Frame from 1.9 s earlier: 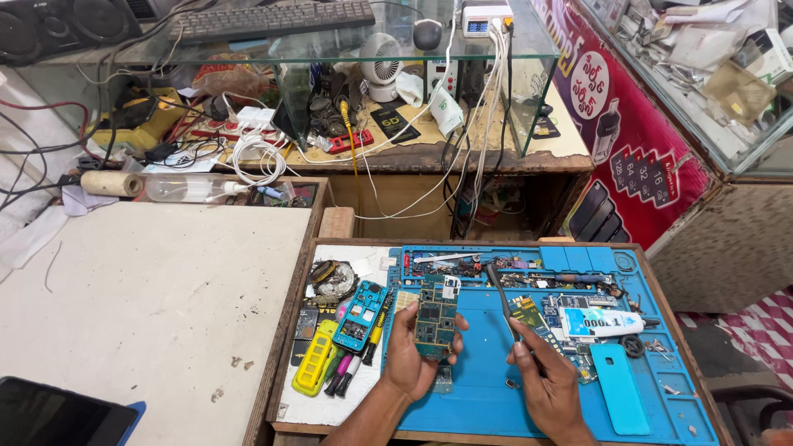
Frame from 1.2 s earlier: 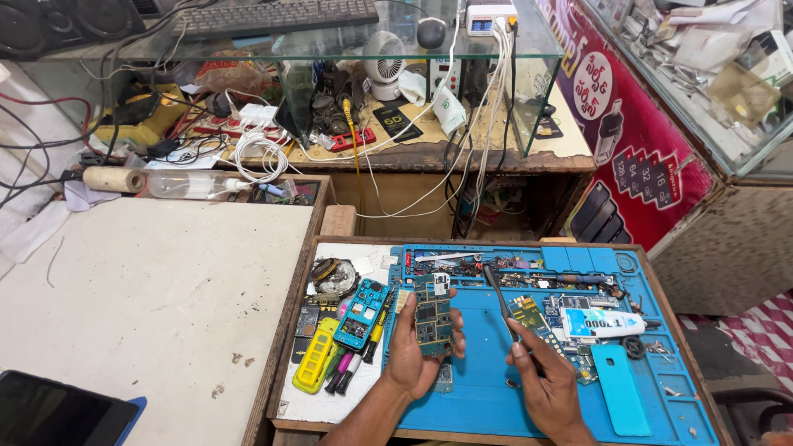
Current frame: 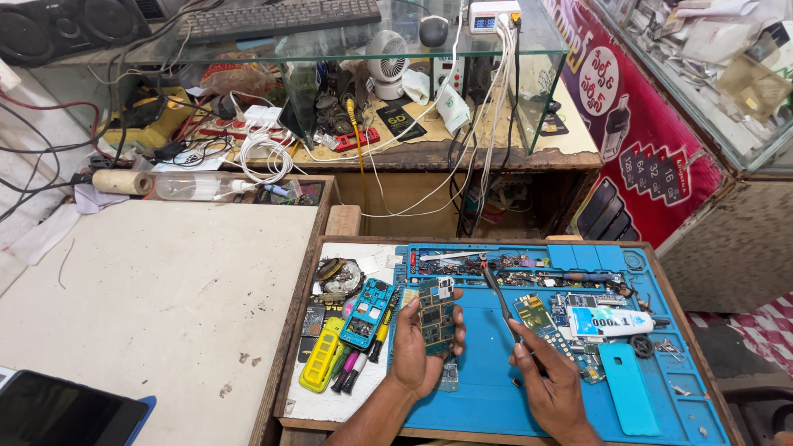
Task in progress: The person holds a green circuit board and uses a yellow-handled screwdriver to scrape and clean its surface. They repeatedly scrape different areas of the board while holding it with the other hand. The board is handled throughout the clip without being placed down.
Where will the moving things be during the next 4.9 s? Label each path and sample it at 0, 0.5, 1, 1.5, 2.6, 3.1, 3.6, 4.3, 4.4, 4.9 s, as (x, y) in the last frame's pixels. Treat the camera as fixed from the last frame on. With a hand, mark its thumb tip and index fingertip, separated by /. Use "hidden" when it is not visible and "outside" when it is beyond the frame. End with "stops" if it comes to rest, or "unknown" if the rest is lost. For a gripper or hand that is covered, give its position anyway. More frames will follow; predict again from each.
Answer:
green circuit board: (439, 317) (441, 315) (441, 313) (486, 347) (487, 324) (491, 325) (482, 330) (481, 331) (480, 331) (474, 350)
black and white toothbrush: (506, 310) (504, 310) (503, 316) (519, 311) (515, 310) (521, 306) (515, 309) (514, 311) (514, 312) (507, 321)
left hand: (414, 297)/(458, 294) (417, 298)/(459, 289) (420, 296)/(460, 291) (468, 327)/(491, 341) (437, 305)/(464, 312) (458, 326)/(465, 338) (453, 330)/(447, 340) (453, 329)/(441, 343) (453, 334)/(446, 320) (485, 383)/(467, 325)
right hand: (518, 352)/(515, 323) (516, 353)/(513, 324) (514, 355)/(511, 327) (521, 352)/(513, 341) (519, 352)/(513, 364) (525, 347)/(517, 361) (515, 354)/(511, 363) (519, 355)/(510, 366) (520, 354)/(512, 365) (512, 362)/(508, 372)

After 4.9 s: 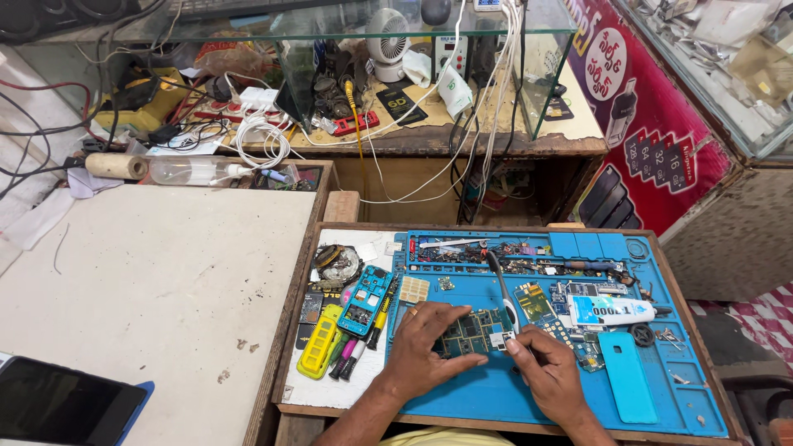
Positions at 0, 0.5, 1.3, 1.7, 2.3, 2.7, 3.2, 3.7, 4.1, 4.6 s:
green circuit board: (475, 333) (473, 336) (475, 338) (480, 333) (493, 348) (469, 312) (488, 337) stops
black and white toothbrush: (508, 305) (507, 305) (508, 306) (509, 301) (518, 296) (500, 302) (530, 295) (517, 300) (524, 299) (516, 300)
left hand: (485, 366)/(467, 309) (484, 365)/(466, 312) (485, 368)/(473, 312) (492, 372)/(472, 312) (475, 336)/(472, 326) (448, 311)/(436, 290) (481, 364)/(472, 298) (483, 363)/(473, 302) (480, 362)/(469, 301) (479, 361)/(463, 308)
right hand: (513, 345)/(508, 355) (512, 345)/(507, 355) (508, 346)/(505, 355) (511, 342)/(509, 355) (518, 335)/(509, 340) (501, 348)/(498, 346) (534, 325)/(524, 328) (529, 328)/(520, 345) stops

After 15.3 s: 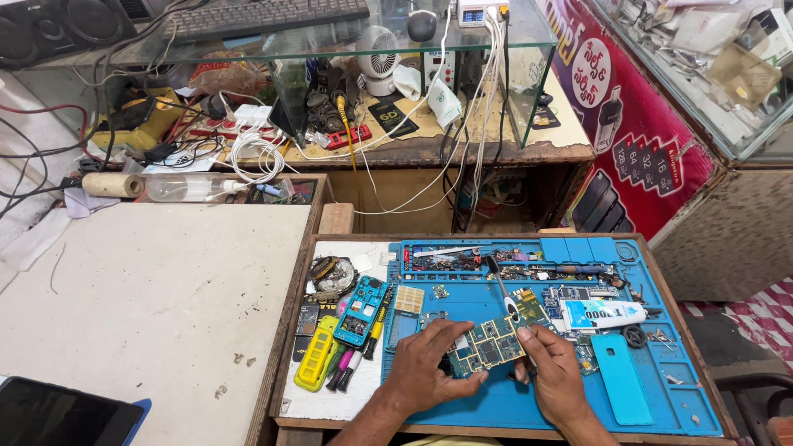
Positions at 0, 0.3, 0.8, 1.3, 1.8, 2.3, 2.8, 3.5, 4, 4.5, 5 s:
green circuit board: (486, 346) (482, 345) (481, 346) (481, 345) (478, 341) (476, 337) (472, 324) (465, 324) (417, 288) (410, 283) (290, 253)
black and white toothbrush: (511, 306) (507, 306) (505, 308) (504, 307) (502, 307) (503, 306) (509, 306) (514, 306) (502, 317) (482, 339) (482, 339)
left hand: (485, 378)/(471, 323) (485, 375)/(469, 322) (484, 374)/(467, 324) (483, 374)/(466, 325) (475, 371)/(464, 319) (473, 364)/(463, 310) (464, 348)/(447, 291) (463, 350)/(435, 307) (422, 306)/(389, 282) (414, 301)/(382, 278) (299, 271)/(253, 260)
right hand: (525, 332)/(512, 350) (520, 334)/(509, 353) (517, 336)/(509, 354) (518, 336)/(507, 353) (515, 338)/(505, 352) (514, 337)/(510, 355) (515, 339)/(508, 351) (518, 340)/(506, 328) (510, 348)/(506, 311) (621, 302)/(615, 285) (430, 371)/(421, 355)

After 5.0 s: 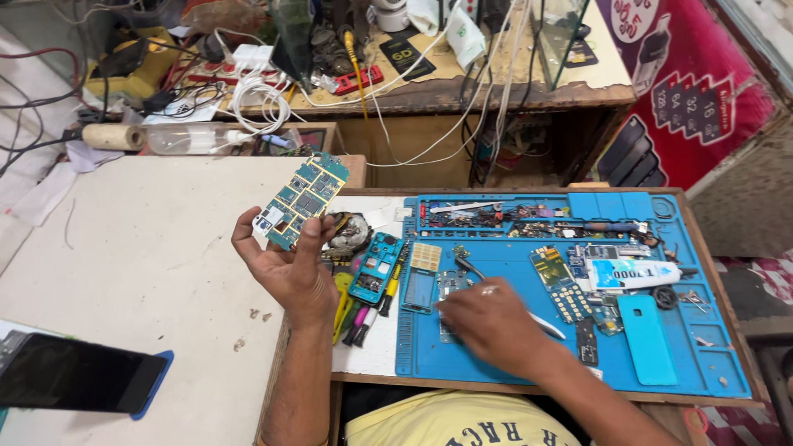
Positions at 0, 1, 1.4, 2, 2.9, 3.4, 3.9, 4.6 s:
green circuit board: (301, 201) (339, 197) (348, 196) (469, 263) (479, 275) (482, 275) (480, 276) (472, 272)
yellow-handled screwdriver: (393, 285) (407, 268) (413, 261) (587, 278) (516, 326) (534, 313) (528, 320) (527, 318)
left hand: (312, 221)/(261, 208) (350, 216)/(302, 193) (351, 217)/(313, 192) (469, 287)/(436, 242) (477, 304)/(457, 254) (479, 304)/(461, 258) (478, 304)/(459, 261) (474, 298)/(453, 256)
right hand: (450, 325)/(441, 308) (388, 308)/(380, 298) (421, 291)/(418, 276) (618, 283)/(598, 270) (506, 333)/(508, 305) (526, 319)/(526, 288) (519, 324)/(515, 295) (521, 324)/(516, 295)

